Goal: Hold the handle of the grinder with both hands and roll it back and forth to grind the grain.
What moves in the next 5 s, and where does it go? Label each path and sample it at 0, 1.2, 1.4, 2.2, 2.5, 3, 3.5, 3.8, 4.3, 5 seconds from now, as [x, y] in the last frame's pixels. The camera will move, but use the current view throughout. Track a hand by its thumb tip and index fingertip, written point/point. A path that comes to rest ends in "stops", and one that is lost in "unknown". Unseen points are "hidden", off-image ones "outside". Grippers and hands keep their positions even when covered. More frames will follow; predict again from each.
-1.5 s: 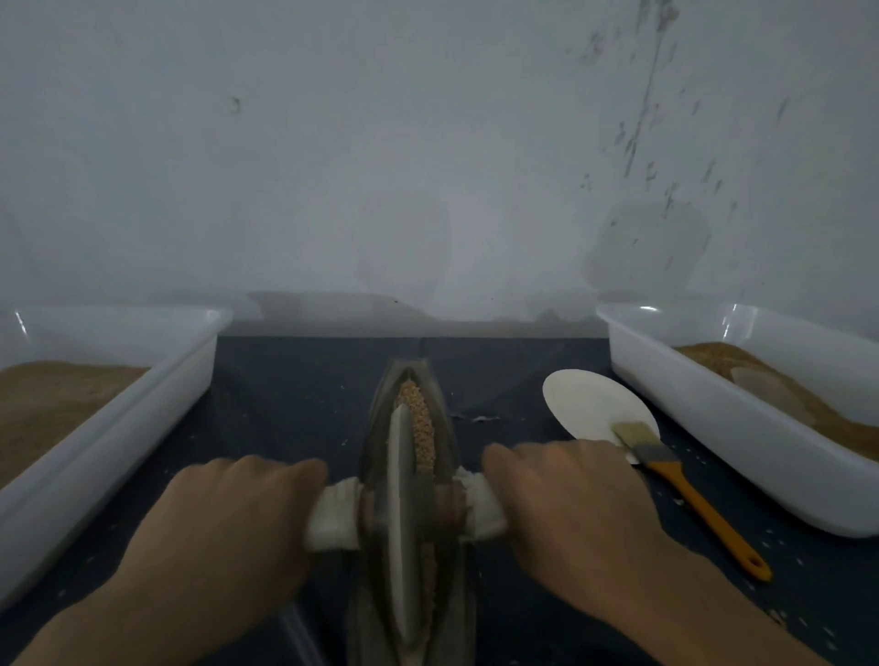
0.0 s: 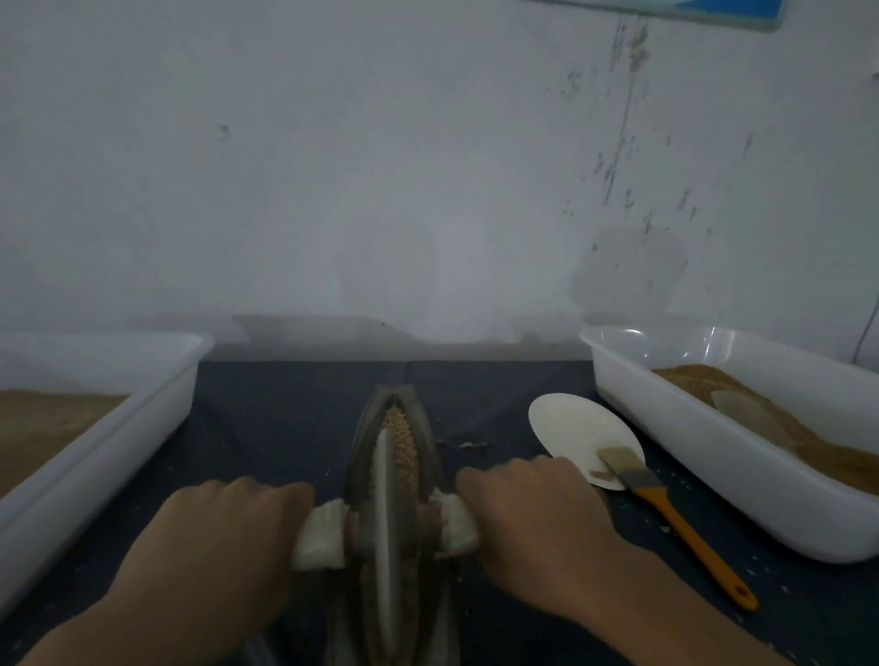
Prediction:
metal grinding wheel with wooden axle handle: [389, 530] [389, 469] [391, 463] [382, 477] [386, 539] [381, 487] [386, 471] [388, 488] [387, 460] [388, 460]
left hand: [321, 545]/[294, 528] [321, 481]/[300, 479] [326, 475]/[309, 470] [326, 498]/[303, 487] [315, 562]/[296, 535] [314, 512]/[291, 499] [318, 493]/[293, 481] [318, 501]/[299, 487] [332, 474]/[310, 465] [328, 473]/[307, 464]
right hand: [468, 533]/[474, 515] [450, 467]/[456, 451] [447, 460]/[453, 444] [451, 462]/[447, 443] [497, 569]/[487, 531] [470, 494]/[462, 467] [461, 467]/[457, 445] [472, 514]/[466, 479] [448, 447]/[447, 432] [446, 453]/[447, 435]

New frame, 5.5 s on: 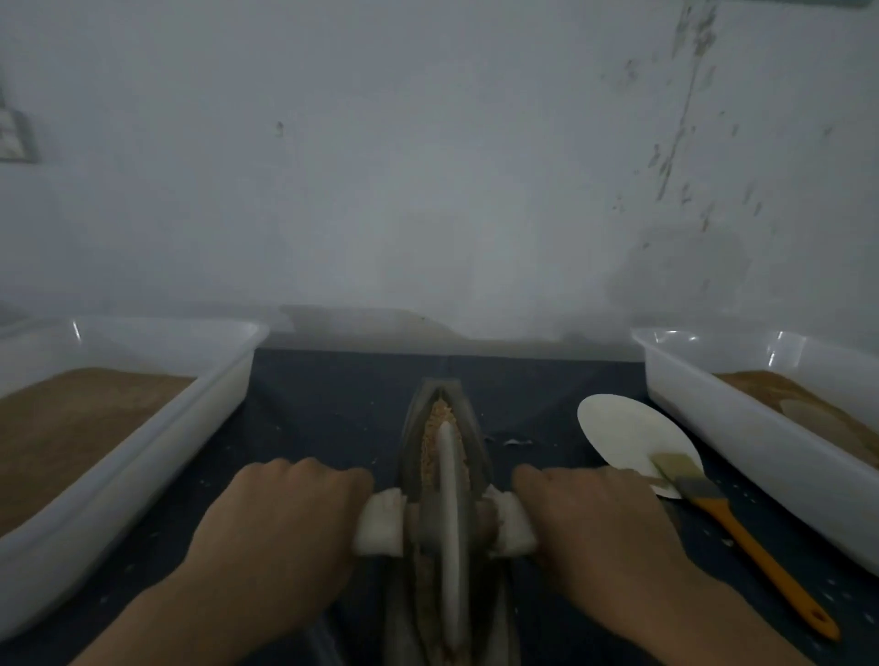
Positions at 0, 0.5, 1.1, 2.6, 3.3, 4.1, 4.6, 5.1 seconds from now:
metal grinding wheel with wooden axle handle: [449, 526] [445, 495] [441, 449] [436, 456] [443, 453] [442, 483] [441, 450] [447, 525]
left hand: [367, 530]/[349, 512] [361, 506]/[348, 495] [373, 458]/[360, 454] [376, 463]/[359, 459] [379, 458]/[366, 452] [374, 486]/[359, 477] [376, 459]/[365, 452] [342, 558]/[341, 529]
right hand: [555, 572]/[547, 528] [525, 511]/[529, 482] [506, 452]/[513, 437] [507, 459]/[509, 443] [494, 458]/[500, 436] [515, 498]/[518, 475] [503, 455]/[508, 440] [564, 554]/[552, 526]

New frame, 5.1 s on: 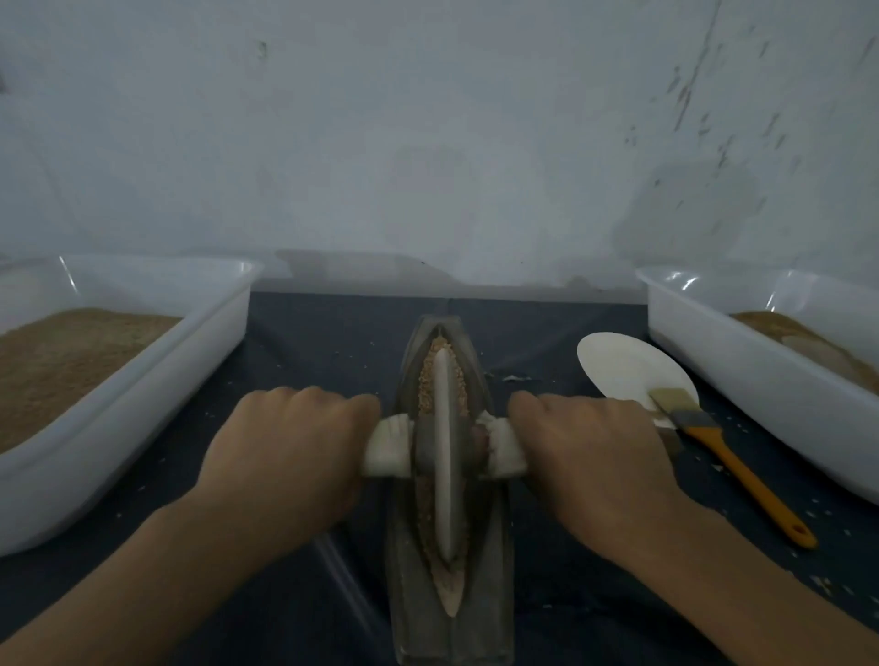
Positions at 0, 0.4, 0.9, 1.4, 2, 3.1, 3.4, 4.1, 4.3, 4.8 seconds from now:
metal grinding wheel with wooden axle handle: [445, 448] [443, 379] [442, 403] [444, 451] [436, 395] [450, 442] [447, 370] [441, 369] [441, 402] [445, 391]
left hand: [344, 479]/[342, 450] [381, 381]/[370, 374] [376, 406]/[360, 399] [368, 473]/[354, 447] [379, 401]/[361, 395] [348, 462]/[350, 438] [374, 366]/[367, 361] [376, 374]/[364, 366] [362, 413]/[347, 399] [364, 397]/[353, 387]
right hand: [558, 475]/[548, 448] [495, 386]/[506, 370] [508, 409]/[508, 389] [556, 475]/[544, 454] [499, 394]/[497, 371] [549, 477]/[546, 446] [504, 392]/[513, 368] [526, 372]/[521, 357] [530, 415]/[526, 391] [520, 398]/[523, 377]

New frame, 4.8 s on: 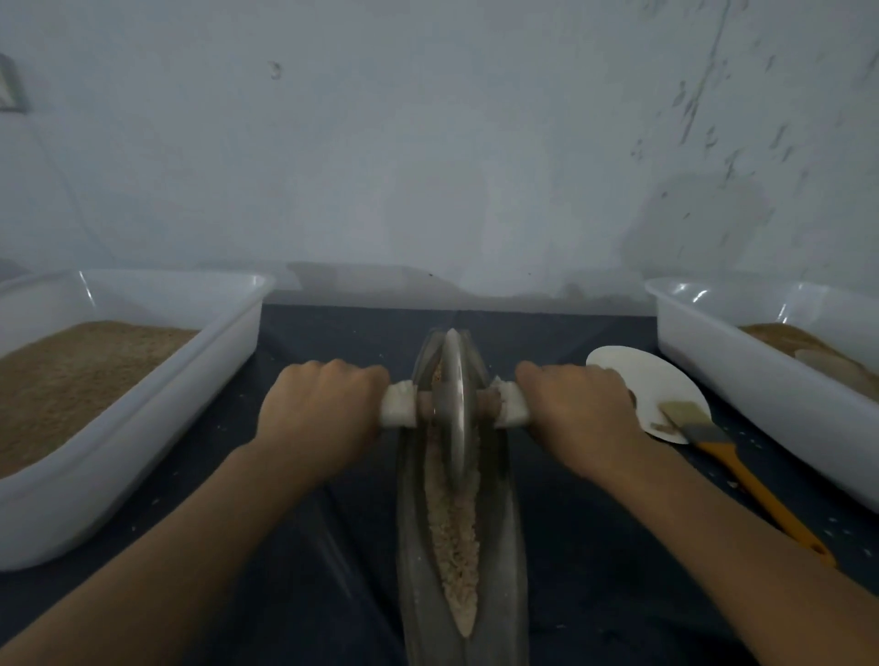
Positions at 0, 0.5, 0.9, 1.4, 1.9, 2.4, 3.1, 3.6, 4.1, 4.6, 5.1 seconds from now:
metal grinding wheel with wooden axle handle: [455, 405] [449, 462] [458, 389] [458, 442] [451, 442] [449, 388] [451, 398] [454, 468] [454, 392] [456, 426] [447, 453]
left hand: [375, 411]/[364, 401] [338, 514]/[342, 472] [381, 388]/[372, 380] [346, 473]/[352, 440] [371, 447]/[350, 438] [382, 402]/[368, 392] [375, 411]/[364, 400] [347, 515]/[353, 456] [381, 395]/[370, 385] [369, 441]/[362, 421] [361, 482]/[353, 454]
right hand: [530, 412]/[533, 391] [593, 472]/[572, 454] [523, 393]/[530, 379] [569, 477]/[564, 448] [556, 469]/[548, 436] [527, 387]/[526, 376] [525, 407]/[530, 391] [574, 502]/[566, 473] [516, 401]/[520, 379] [544, 451]/[545, 428] [570, 464]/[557, 449]

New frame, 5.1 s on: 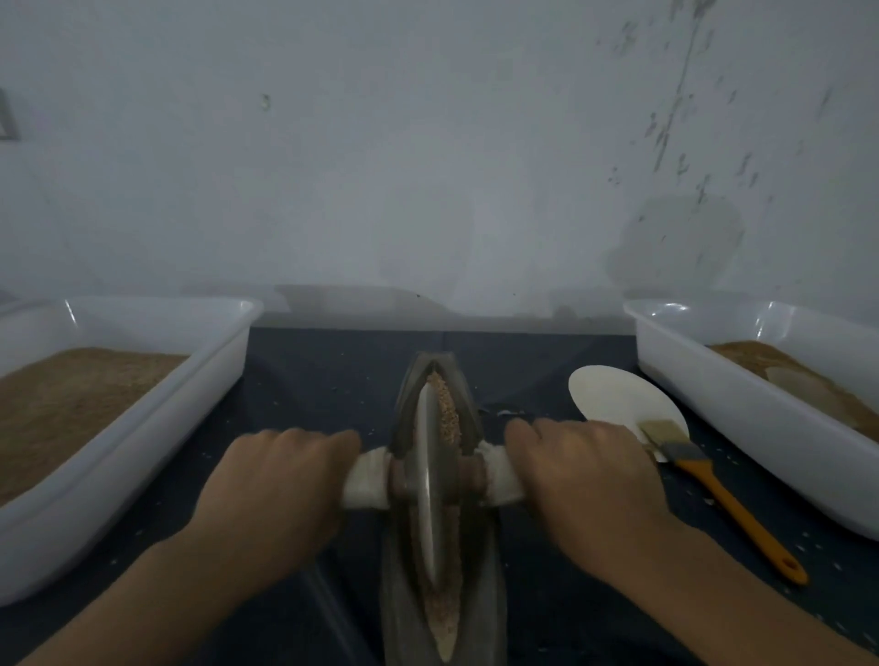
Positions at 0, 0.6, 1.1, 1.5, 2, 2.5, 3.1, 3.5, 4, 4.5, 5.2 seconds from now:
metal grinding wheel with wooden axle handle: [431, 478] [436, 427] [432, 444] [436, 446] [430, 423] [424, 494] [425, 478] [434, 419] [432, 496] [429, 436] [430, 419]
left hand: [346, 508]/[337, 481] [367, 433]/[353, 422] [362, 463]/[346, 446] [369, 453]/[352, 440] [360, 456]/[351, 436] [343, 538]/[322, 494] [361, 487]/[343, 467] [373, 430]/[357, 420] [365, 506]/[348, 492] [371, 452]/[353, 440] [370, 429]/[354, 419]
right hand: [552, 486]/[538, 471] [514, 447]/[514, 423] [537, 470]/[528, 445] [511, 460]/[510, 432] [504, 427]/[503, 406] [541, 521]/[535, 487] [505, 472]/[502, 451] [500, 422]/[499, 402] [531, 528]/[527, 492] [497, 435]/[494, 414] [501, 418]/[499, 399]

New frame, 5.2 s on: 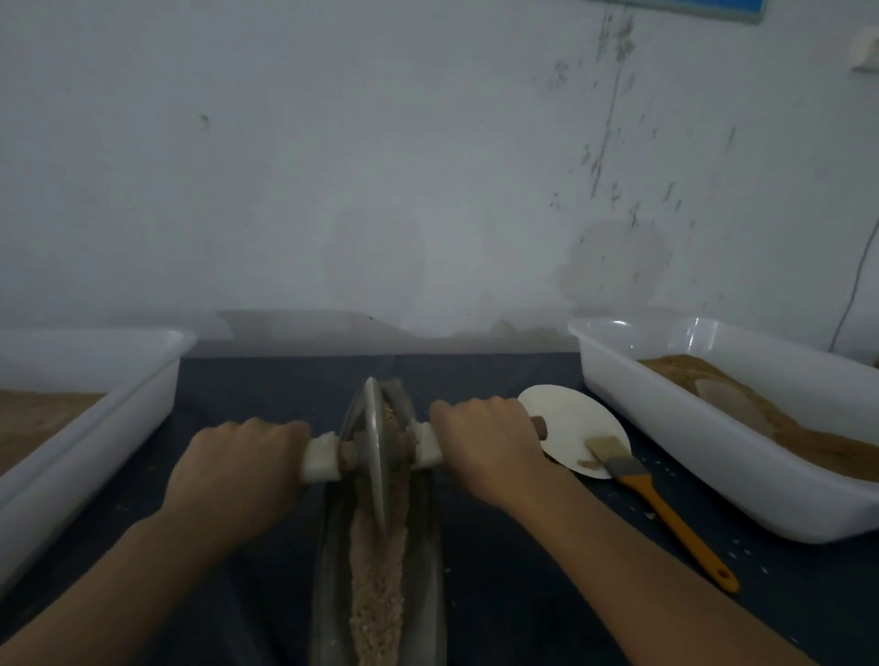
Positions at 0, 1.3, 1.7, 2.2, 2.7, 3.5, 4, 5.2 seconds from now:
metal grinding wheel with wooden axle handle: [375, 452] [375, 469] [392, 532] [378, 493] [381, 457] [379, 451] [377, 495] [398, 528]
left hand: [311, 467]/[292, 457] [306, 484]/[287, 478] [310, 517]/[300, 490] [309, 506]/[283, 496] [308, 472]/[289, 462] [311, 464]/[292, 455] [297, 510]/[275, 500] [294, 537]/[285, 511]
right hand: [448, 446]/[446, 427] [441, 455]/[441, 438] [449, 520]/[459, 497] [452, 505]/[453, 473] [449, 455]/[450, 436] [456, 450]/[452, 431] [486, 512]/[478, 481] [469, 545]/[485, 519]

